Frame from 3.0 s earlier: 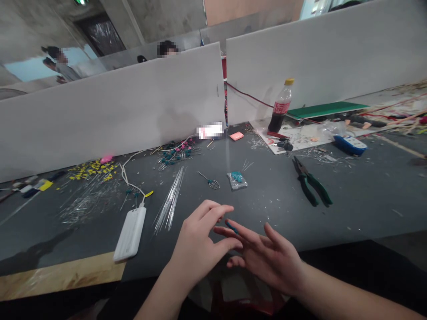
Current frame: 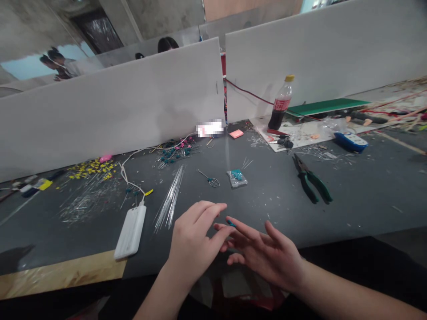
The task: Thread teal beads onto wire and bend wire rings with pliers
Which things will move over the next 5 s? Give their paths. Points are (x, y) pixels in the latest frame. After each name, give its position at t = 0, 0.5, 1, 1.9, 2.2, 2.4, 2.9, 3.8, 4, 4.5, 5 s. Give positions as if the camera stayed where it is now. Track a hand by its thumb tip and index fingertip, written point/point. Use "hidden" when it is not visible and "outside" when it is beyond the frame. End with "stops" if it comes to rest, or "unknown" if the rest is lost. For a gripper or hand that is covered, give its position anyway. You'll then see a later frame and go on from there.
left hand: (224, 221)/(226, 209) (227, 225)/(225, 211) (235, 233)/(233, 215) (224, 222)/(224, 211) (230, 230)/(237, 218) (231, 228)/(230, 213) (203, 223)/(203, 211) (198, 220)/(198, 221) (199, 220)/(202, 220) (189, 220)/(192, 219) (188, 213)/(191, 211)
right hand: (264, 219)/(229, 220) (264, 231)/(230, 222) (255, 239)/(227, 226) (246, 223)/(227, 220) (234, 240)/(224, 232) (239, 221)/(234, 223) (239, 208)/(237, 221) (227, 217)/(224, 220) (220, 223)/(223, 225) (208, 212)/(210, 214) (207, 225)/(204, 206)

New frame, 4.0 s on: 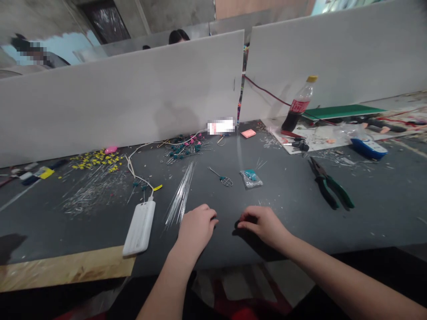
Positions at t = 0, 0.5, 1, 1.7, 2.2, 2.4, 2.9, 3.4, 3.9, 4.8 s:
left hand: (215, 219)/(217, 219) (204, 218)/(207, 217) (203, 212)/(204, 209) (200, 212)/(202, 209) stops
right hand: (238, 224)/(241, 226) (222, 212)/(224, 213) (222, 225)/(218, 204) (228, 233)/(224, 211) (232, 233)/(227, 211) (226, 220)/(223, 200) (242, 235)/(235, 213) (236, 228)/(229, 206) (232, 231)/(224, 209) (238, 238)/(226, 213)

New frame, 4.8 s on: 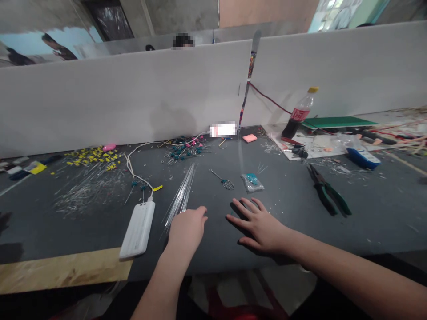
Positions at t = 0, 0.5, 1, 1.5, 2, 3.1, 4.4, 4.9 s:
left hand: (203, 217)/(204, 213) (203, 217)/(205, 215) (204, 215)/(209, 213) (208, 222)/(212, 216) stops
right hand: (240, 242)/(228, 216) (253, 246)/(238, 223) (235, 233)/(225, 210) (250, 238)/(238, 217) (244, 245)/(233, 221) (247, 240)/(237, 217) (234, 227)/(226, 207) (238, 230)/(228, 212)

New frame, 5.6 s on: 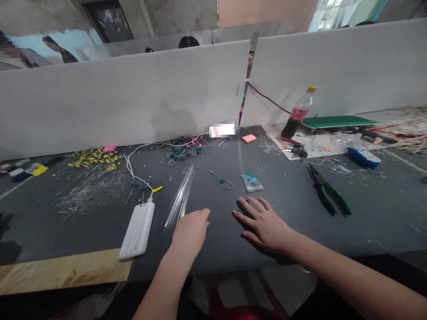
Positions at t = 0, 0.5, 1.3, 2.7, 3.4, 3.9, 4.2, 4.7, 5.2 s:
small teal clay strip: hidden hidden hidden (234, 222) hidden hidden hidden hidden (228, 214)
right hand: (243, 232)/(233, 212) (247, 228)/(238, 210) (236, 234)/(232, 212) (240, 256)/(233, 229) (237, 240)/(234, 216) (245, 252)/(237, 227) (230, 232)/(226, 210) (237, 247)/(231, 222) (234, 231)/(231, 210)

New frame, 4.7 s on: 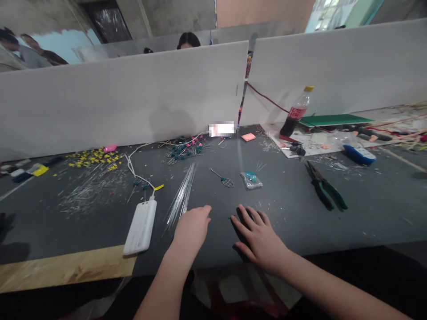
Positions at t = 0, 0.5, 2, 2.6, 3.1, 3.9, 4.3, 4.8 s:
small teal clay strip: hidden (229, 211) (228, 219) (227, 215) (227, 212) (227, 213) hidden hidden
right hand: (238, 242)/(232, 218) (234, 226)/(231, 206) (232, 255)/(225, 228) (226, 253)/(223, 224) (232, 227)/(231, 205) (234, 237)/(230, 214) (235, 225)/(232, 205) (235, 238)/(228, 215)

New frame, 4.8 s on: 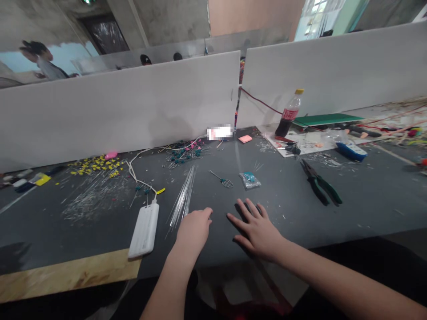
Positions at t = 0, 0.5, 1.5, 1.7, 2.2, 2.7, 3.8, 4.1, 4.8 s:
left hand: (208, 220)/(211, 215) (211, 225)/(213, 222) (215, 210)/(219, 211) (216, 207)/(219, 205) (214, 204)/(217, 199) (219, 209)/(222, 203) (239, 207)/(234, 195) stops
right hand: (236, 236)/(228, 215) (242, 210)/(234, 194) (241, 213)/(232, 197) (241, 214)/(232, 197) (255, 196)/(247, 176) (242, 211)/(233, 195) (257, 206)/(248, 205) (258, 206)/(250, 205) (258, 205)/(251, 207)

